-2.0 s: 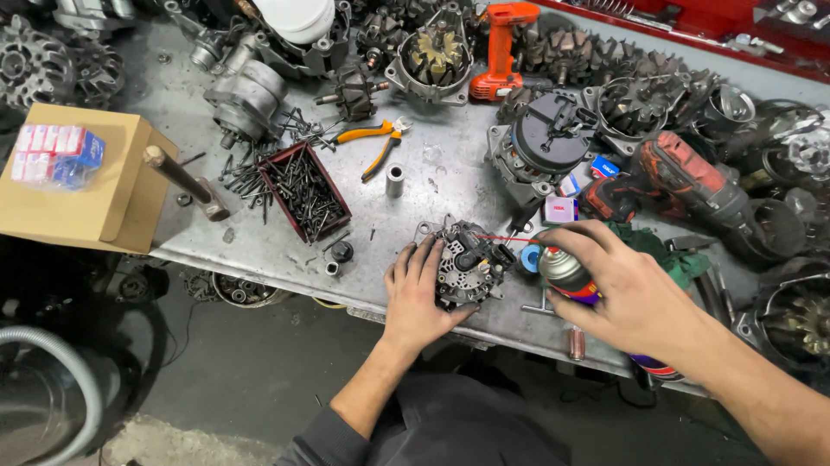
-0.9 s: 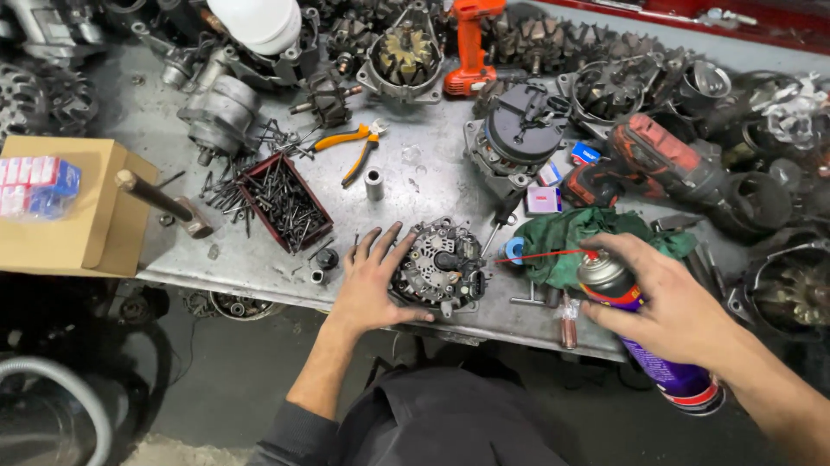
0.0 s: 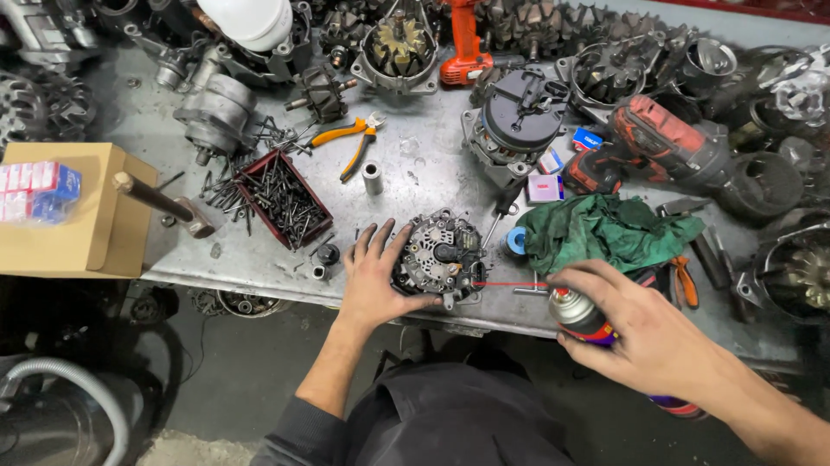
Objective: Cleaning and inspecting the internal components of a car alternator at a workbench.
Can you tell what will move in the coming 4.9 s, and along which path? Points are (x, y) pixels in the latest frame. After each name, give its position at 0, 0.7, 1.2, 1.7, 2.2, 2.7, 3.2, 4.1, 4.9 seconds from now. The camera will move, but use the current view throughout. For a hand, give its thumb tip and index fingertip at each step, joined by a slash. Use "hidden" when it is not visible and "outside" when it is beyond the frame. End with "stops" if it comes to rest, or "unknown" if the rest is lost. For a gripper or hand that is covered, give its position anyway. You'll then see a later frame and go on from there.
purple spray can with red straw: (620, 347) (476, 152) (428, 142) (427, 133) stops
green rag: (603, 234) (603, 234) (603, 234) (603, 232) (604, 234) (604, 238) (711, 188) (540, 268) (463, 266)
left hand: (439, 307)/(409, 225) (439, 309)/(408, 227) (441, 310)/(406, 228) (438, 307)/(403, 229) (443, 302)/(401, 222) (450, 309)/(404, 228) (501, 299)/(473, 213) (470, 320)/(462, 318) (438, 307)/(439, 239)
right hand: (570, 344)/(557, 278) (457, 156)/(485, 78) (414, 150)/(438, 96) (585, 242)/(599, 231) (588, 238)/(600, 242) (579, 247)/(594, 248) outside (556, 246)/(558, 221) (461, 318)/(457, 249)

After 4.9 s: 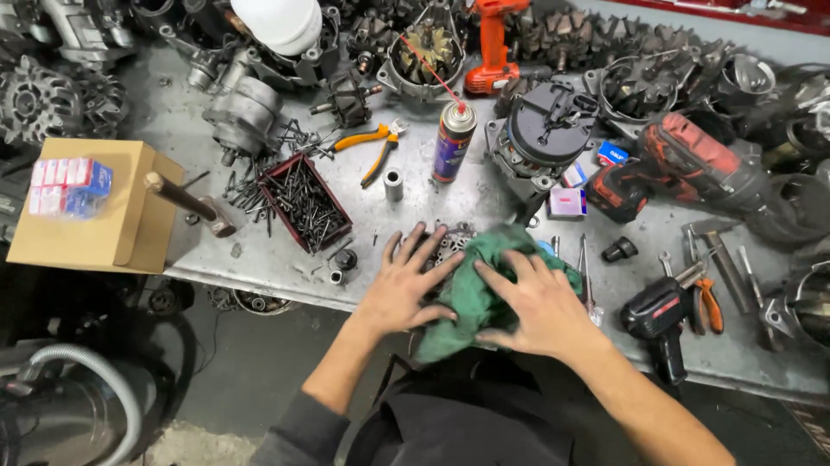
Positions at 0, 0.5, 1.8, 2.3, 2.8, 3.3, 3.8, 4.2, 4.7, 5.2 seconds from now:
green rag: (490, 287) (498, 295) (485, 300) (469, 297) (465, 301) (461, 305) (464, 307) (467, 311) (473, 314) (471, 320)
left hand: (458, 322)/(463, 254) (447, 325)/(448, 292) (458, 312)/(439, 285) (447, 291)/(433, 280) (450, 299)/(429, 285) (438, 319)/(432, 286) (440, 316)/(434, 282) (454, 315)/(436, 286) (446, 322)/(438, 293) (458, 325)/(446, 293)
right hand: (480, 334)/(479, 264) (478, 325)/(482, 296) (478, 310)/(458, 265) (486, 328)/(476, 292) (485, 323)/(465, 289) (491, 319)/(462, 290) (489, 306)/(472, 290) (493, 313)/(481, 287) (505, 312)/(483, 276) (503, 316)/(479, 295)

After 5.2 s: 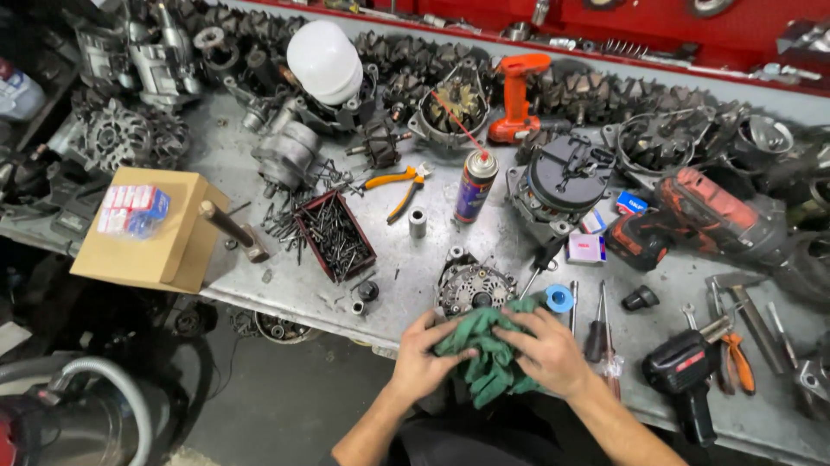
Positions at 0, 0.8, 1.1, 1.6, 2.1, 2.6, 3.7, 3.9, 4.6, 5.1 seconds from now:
alternator with exposed perforated rectifier plate: (475, 293) (471, 297) (471, 297) (472, 295) (472, 301) (468, 302) (470, 301) (471, 303) (475, 309) (481, 310)
green rag: (488, 351) (492, 353) (492, 355) (492, 356) (520, 361) (510, 344) (504, 351) (511, 361) (534, 359) (552, 373)
left hand: (474, 356)/(464, 324) (466, 359)/(470, 338) (464, 357)/(466, 328) (458, 366)/(471, 333) (464, 387)/(466, 353) (466, 368)/(463, 267) (483, 361)/(484, 270) (484, 362)/(485, 270) (485, 360)/(487, 270) (497, 367)/(477, 266)
right hand: (520, 351)/(497, 328) (520, 354)/(506, 320) (519, 352)/(495, 319) (520, 359)/(502, 326) (566, 378)/(567, 322) (525, 337)/(527, 313) (519, 351)/(505, 308) (526, 366)/(513, 322) (549, 369)/(539, 315) (577, 387)/(564, 333)

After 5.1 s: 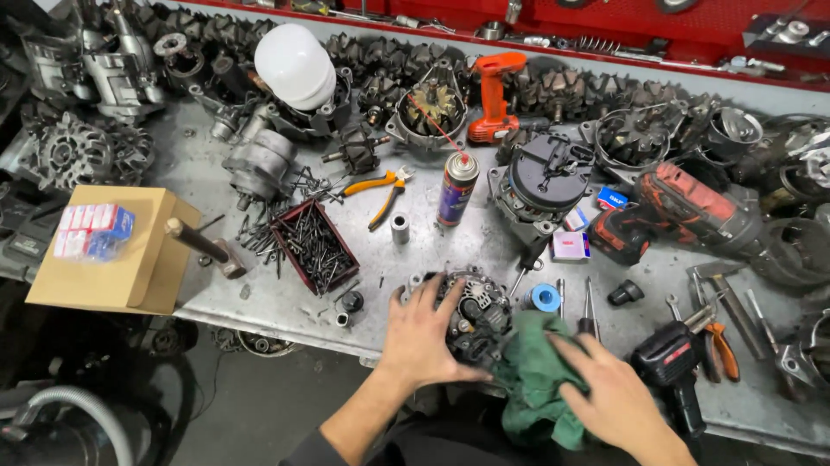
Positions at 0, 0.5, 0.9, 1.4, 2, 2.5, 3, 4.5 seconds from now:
green rag: (542, 378) (515, 376) (511, 368) (543, 368) (507, 331) (528, 323) (524, 344) (500, 385)
left hand: (486, 376)/(461, 274) (480, 349)/(478, 269) (483, 345)/(465, 270) (482, 373)/(466, 273) (455, 324)/(460, 276) (455, 331)/(465, 276) (474, 371)/(460, 269) (467, 352)/(451, 272)
right hand: (567, 390)/(552, 336) (500, 412)/(509, 341) (469, 402)/(497, 341) (554, 392)/(555, 330) (488, 353)/(513, 328) (526, 348)/(518, 307) (525, 325)/(502, 282) (472, 371)/(493, 316)

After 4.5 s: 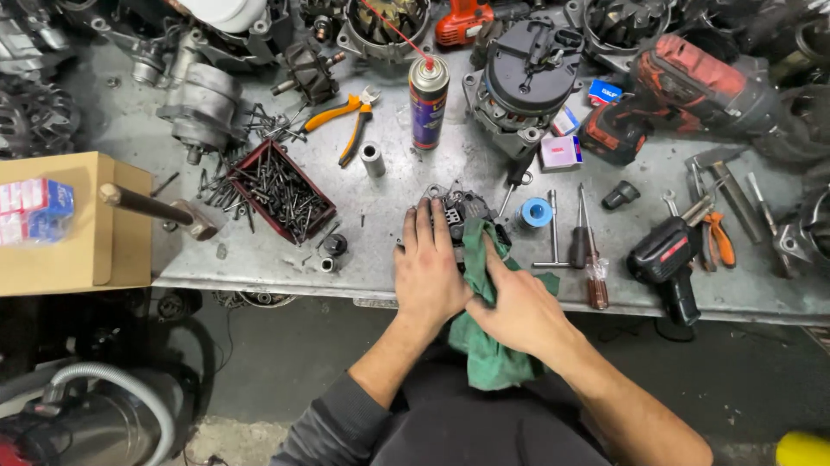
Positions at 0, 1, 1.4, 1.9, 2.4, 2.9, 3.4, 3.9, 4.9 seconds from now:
green rag: (495, 311) (519, 296) (515, 287) (525, 287) (536, 285) (514, 281) (511, 276) (537, 277) (519, 306)
left hand: (460, 282)/(432, 202) (488, 294)/(440, 197) (484, 294)/(447, 193) (459, 298)/(463, 191) (459, 298)/(462, 191) (459, 302)/(456, 192) (458, 303)/(453, 194) (480, 290)/(447, 194) (487, 337)/(486, 315)
right hand: (466, 302)/(482, 243) (511, 295)/(512, 255) (502, 276)/(507, 243) (527, 279)/(497, 238) (539, 288)/(500, 243) (512, 274)/(475, 227) (516, 269)/(471, 233) (570, 277)/(563, 246) (548, 307)/(562, 293)

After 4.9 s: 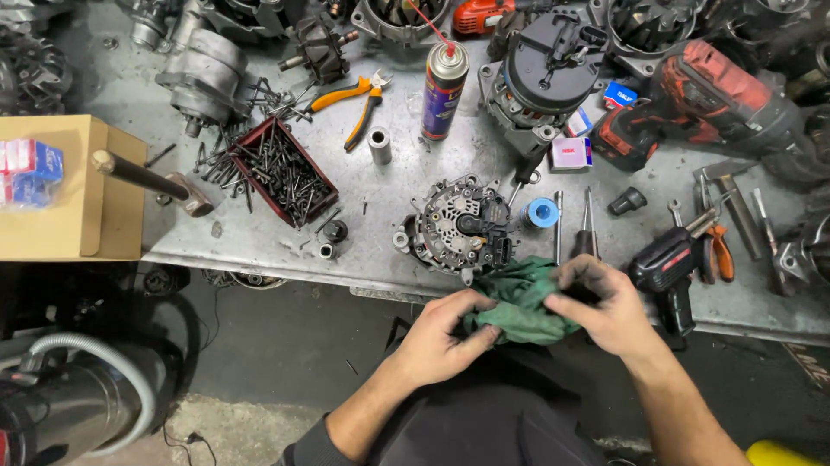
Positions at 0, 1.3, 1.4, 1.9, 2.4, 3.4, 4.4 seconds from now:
green rag: (524, 302) (522, 288) (521, 288) (529, 282) (513, 285) (519, 286) (526, 286)
left hand: (491, 331)/(491, 308) (484, 287)/(474, 180) (483, 279)/(467, 179) (485, 273)/(462, 184) (483, 283)/(468, 179) (488, 281)/(466, 181) (475, 280)/(472, 170)
right hand: (552, 304)/(568, 291) (501, 256)/(517, 235) (504, 251)/(518, 240) (498, 256)/(497, 227) (511, 258)/(502, 243) (513, 249)/(521, 240) (542, 248)/(509, 231)

